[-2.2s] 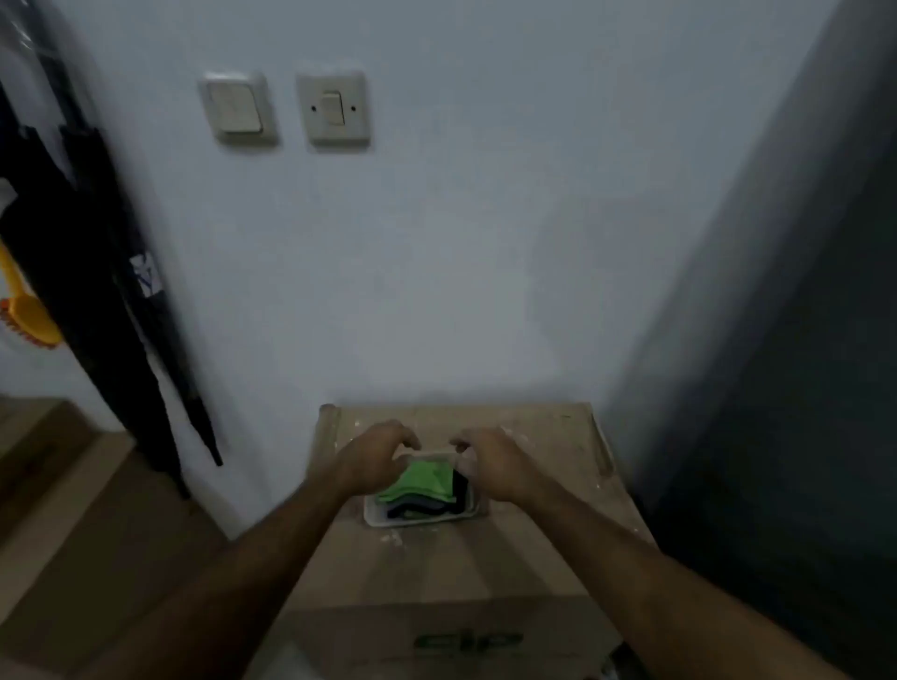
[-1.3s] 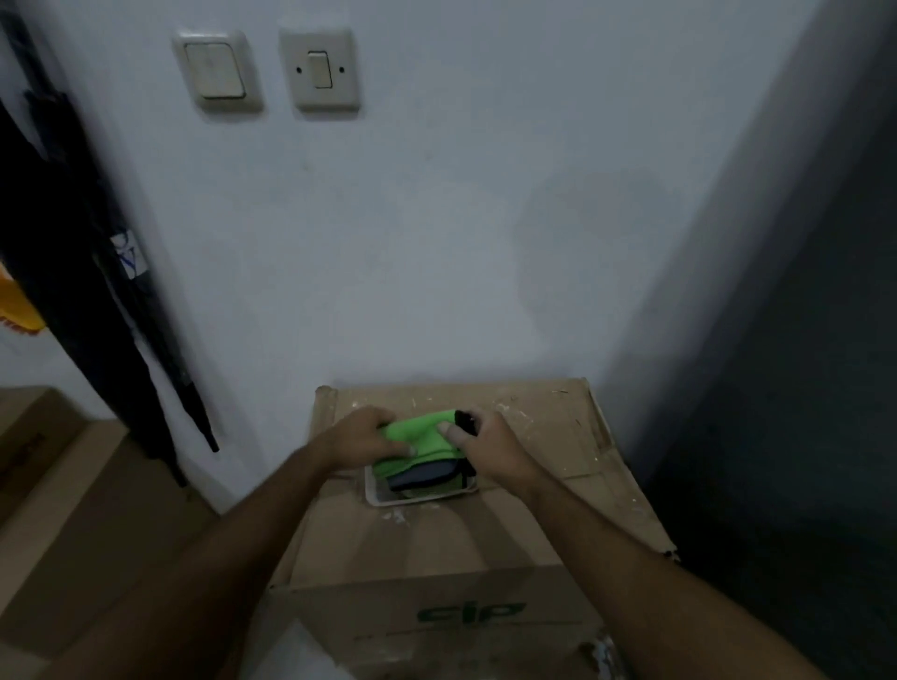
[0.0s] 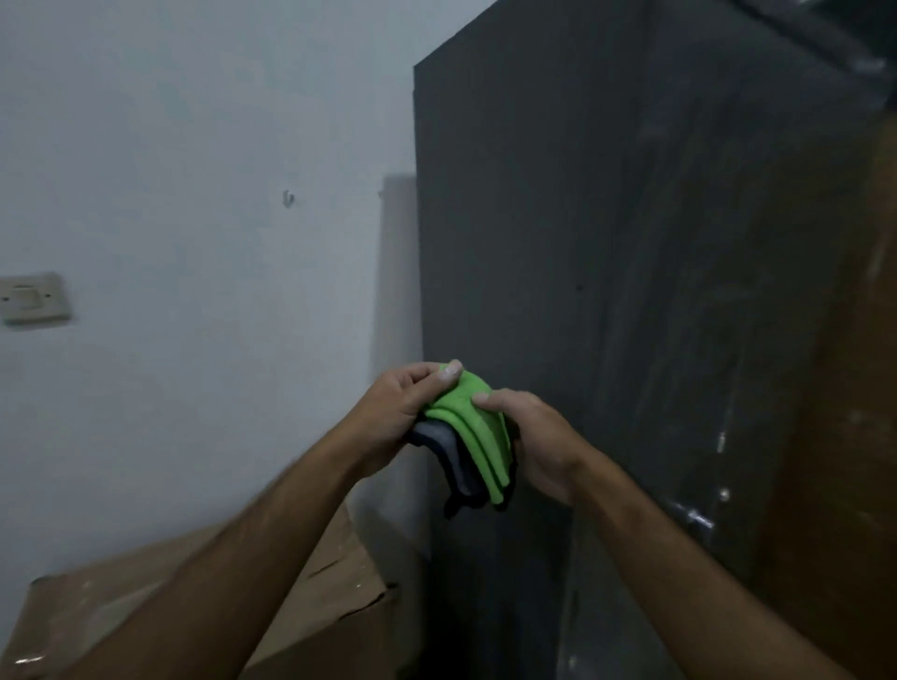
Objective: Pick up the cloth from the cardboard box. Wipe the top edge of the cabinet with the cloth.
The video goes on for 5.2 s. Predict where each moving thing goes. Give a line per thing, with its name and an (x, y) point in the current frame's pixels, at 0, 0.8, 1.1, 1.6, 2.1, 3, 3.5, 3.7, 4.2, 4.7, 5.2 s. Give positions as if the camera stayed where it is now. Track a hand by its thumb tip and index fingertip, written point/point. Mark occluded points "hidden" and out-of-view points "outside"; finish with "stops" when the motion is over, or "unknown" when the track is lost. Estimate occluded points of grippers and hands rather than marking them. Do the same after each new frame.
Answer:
green and gray microfiber cloth: (467, 437) (809, 184) (789, 47) outside outside outside outside (748, 27) (786, 37) (814, 10) (797, 34)
left hand: (456, 369)/(471, 391) (695, 161)/(679, 195) (663, 39)/(648, 55) outside outside outside (653, 11)/outside (656, 13)/outside (680, 20)/outside (670, 30)/outside (670, 35)/outside
right hand: (473, 402)/(456, 418) (805, 145)/(846, 129) (760, 39)/outside (625, 17)/outside (647, 20)/outside (692, 49)/outside (752, 28)/outside (734, 74)/(724, 30) (773, 81)/(770, 32) (790, 56)/(797, 5) (779, 78)/(775, 32)

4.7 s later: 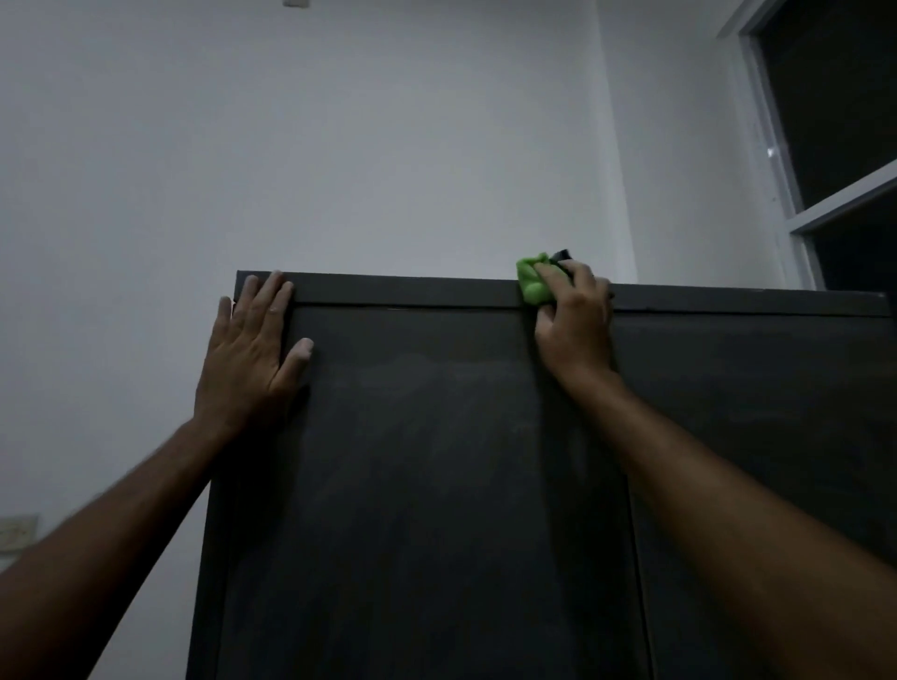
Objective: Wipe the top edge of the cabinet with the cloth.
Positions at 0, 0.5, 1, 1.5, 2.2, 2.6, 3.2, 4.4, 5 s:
green and gray microfiber cloth: (544, 279) (517, 305) (537, 338) (594, 306) (580, 344) (540, 341) (491, 407) (379, 396) (266, 377)
left hand: (304, 339)/(283, 284) (307, 342)/(282, 286) (305, 341)/(282, 286) (303, 340)/(282, 285) (302, 340)/(282, 285) (298, 337)/(281, 285) (292, 336)/(280, 287) (223, 386)/(246, 326) (215, 380)/(230, 315)
right hand: (551, 318)/(538, 275) (531, 343)/(508, 304) (550, 372)/(532, 337) (601, 337)/(593, 299) (581, 371)/(573, 337) (528, 369)/(534, 336) (494, 440)/(486, 401) (380, 426)/(376, 383) (268, 410)/(262, 362)

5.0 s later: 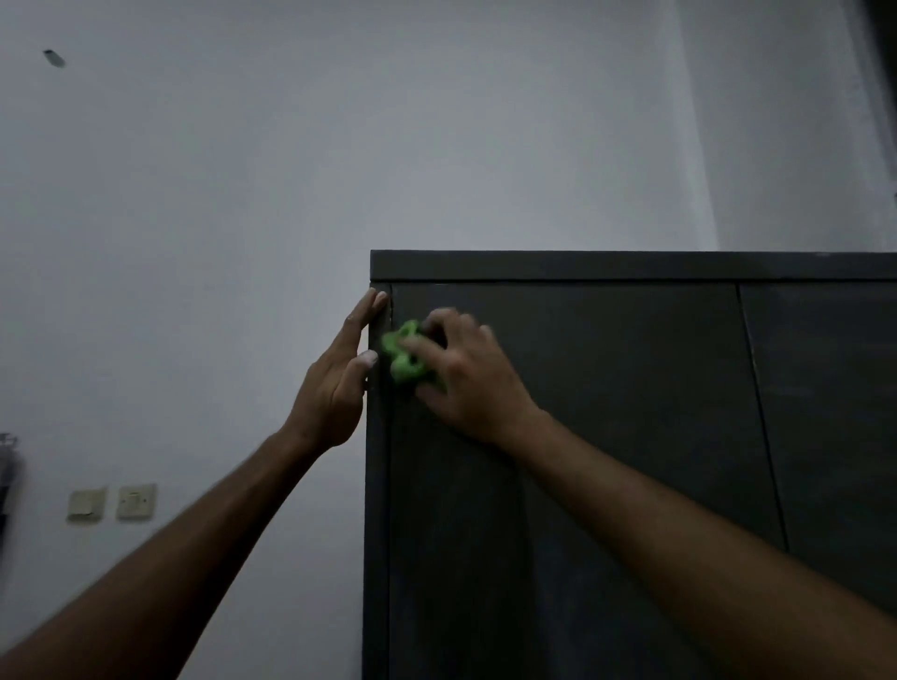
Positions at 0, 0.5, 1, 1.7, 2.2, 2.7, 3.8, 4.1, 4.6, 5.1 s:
green and gray microfiber cloth: (411, 351) (394, 394) (430, 311) (488, 355) (503, 438) (543, 450) (677, 478) (696, 480) (720, 426) (765, 401)
left hand: (368, 353)/(377, 291) (354, 337)/(368, 284) (372, 374)/(384, 327) (379, 428)/(379, 368) (394, 444)/(407, 384) (400, 450)/(416, 389) (514, 463)/(500, 396) (509, 466)/(493, 398) (548, 473)/(545, 403) (635, 482)/(620, 407)
right hand: (416, 382)/(405, 336) (410, 423)/(389, 378) (435, 346)/(428, 297) (492, 387)/(490, 349) (525, 472)/(507, 431) (565, 479)/(546, 439) (716, 502)/(681, 463) (728, 510)/(700, 470) (749, 457)/(726, 416) (776, 442)/(769, 399)

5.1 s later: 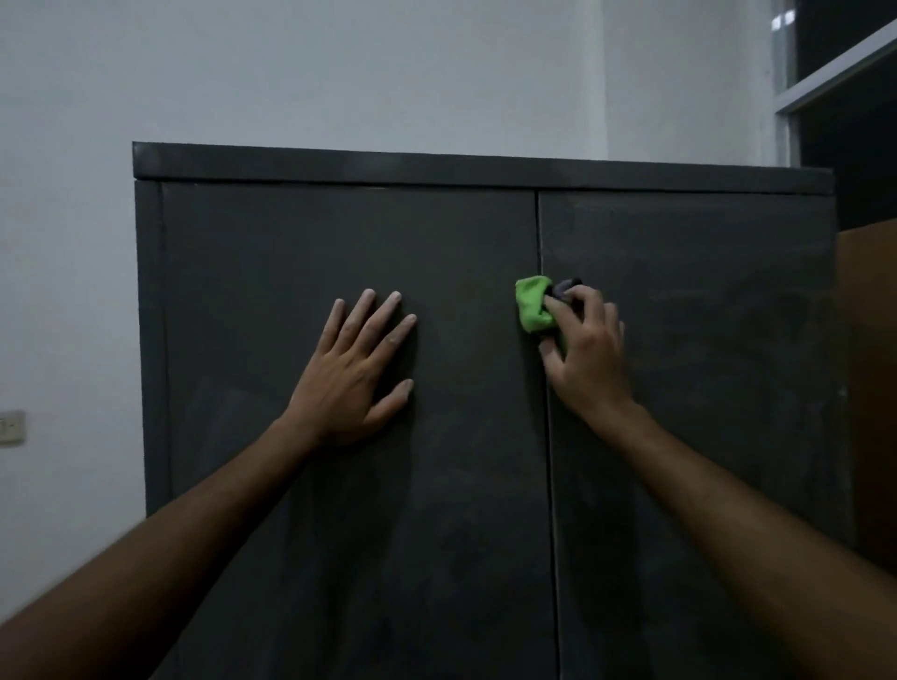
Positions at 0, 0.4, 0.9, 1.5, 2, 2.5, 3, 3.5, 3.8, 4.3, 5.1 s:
green and gray microfiber cloth: (541, 306) (560, 314) (549, 332) (601, 148) (568, 187) (591, 234) (602, 377) (640, 322) (658, 269) (638, 284) (668, 202)
left hand: (410, 380)/(406, 313) (464, 369)/(462, 303) (520, 293)/(511, 242) (536, 234)/(525, 180) (551, 245)/(542, 202) (548, 242)/(543, 224) (599, 268)/(590, 248) (596, 286)/(588, 249) (595, 281)/(585, 241) (584, 286)/(576, 241) (587, 285)/(573, 239)
right hand: (544, 342)/(546, 304) (573, 349)/(567, 310) (566, 353)/(544, 321) (600, 171)/(605, 150) (577, 210)/(572, 185) (599, 258)/(598, 231) (624, 398)/(606, 367) (648, 351)/(643, 316) (662, 297)/(661, 267) (661, 300)/(640, 276) (676, 222)/(672, 203)

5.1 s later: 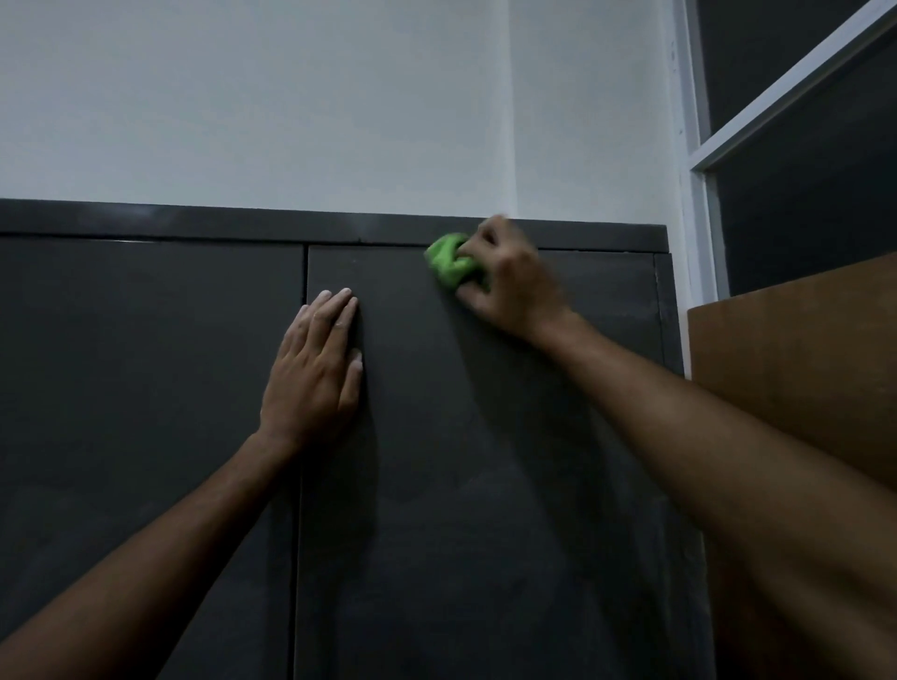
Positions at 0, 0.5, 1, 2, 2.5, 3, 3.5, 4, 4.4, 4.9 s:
green and gray microfiber cloth: (454, 261) (511, 222) (500, 370) (497, 464) (579, 395) (531, 394) (554, 298) (581, 272) (624, 339) (612, 405)
left hand: (356, 351)/(348, 299) (356, 351)/(347, 301) (355, 352)/(346, 300) (357, 353)/(347, 298) (405, 365)/(402, 311) (461, 354)/(451, 303) (457, 358)/(448, 305) (459, 359)/(450, 305) (487, 366)/(469, 315) (598, 378)/(583, 363)
right hand: (460, 282)/(465, 262) (525, 249)/(511, 223) (512, 390)/(504, 366) (516, 490)/(501, 462) (583, 420)/(581, 390) (550, 414)/(534, 385) (566, 316)/(561, 293) (599, 292)/(581, 266) (630, 331)/(608, 317) (634, 351)/(606, 368)

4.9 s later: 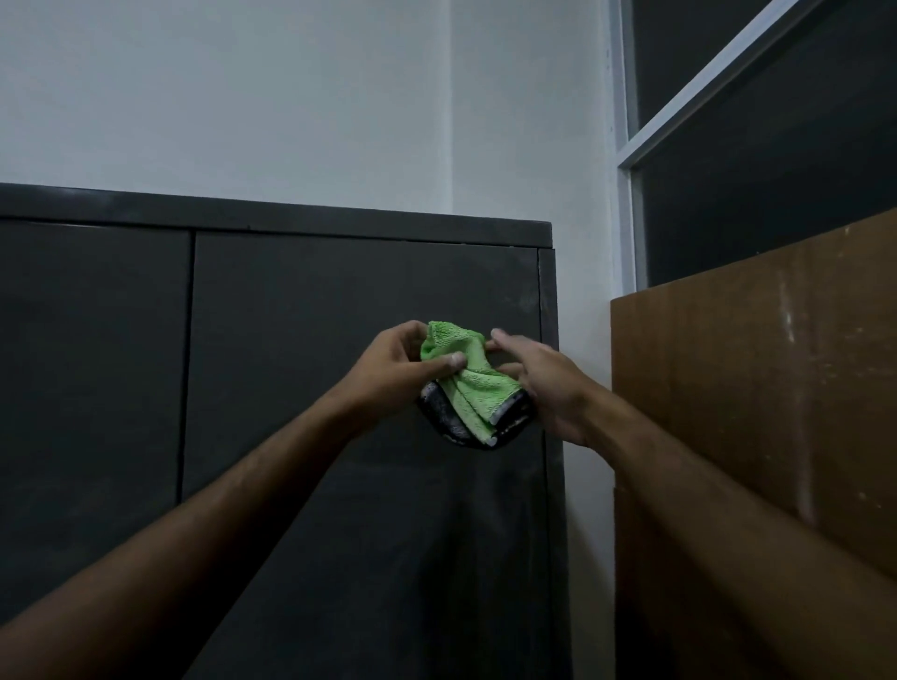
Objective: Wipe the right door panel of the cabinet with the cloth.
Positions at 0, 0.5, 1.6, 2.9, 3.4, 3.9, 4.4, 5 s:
green and gray microfiber cloth: (472, 386) (458, 303) (475, 240) (426, 314) (423, 273) (499, 236) (500, 293) (519, 398)
left hand: (459, 361)/(452, 348) (446, 307)/(459, 299) (356, 324)/(339, 271) (347, 324)/(339, 277) (352, 322)/(343, 277) stops
right hand: (489, 337)/(473, 352) (465, 346)/(459, 286) (462, 259)/(485, 224) (451, 344)/(428, 315) (446, 299)/(424, 265) (515, 266)/(504, 225) (504, 328)/(502, 286) (537, 423)/(518, 393)

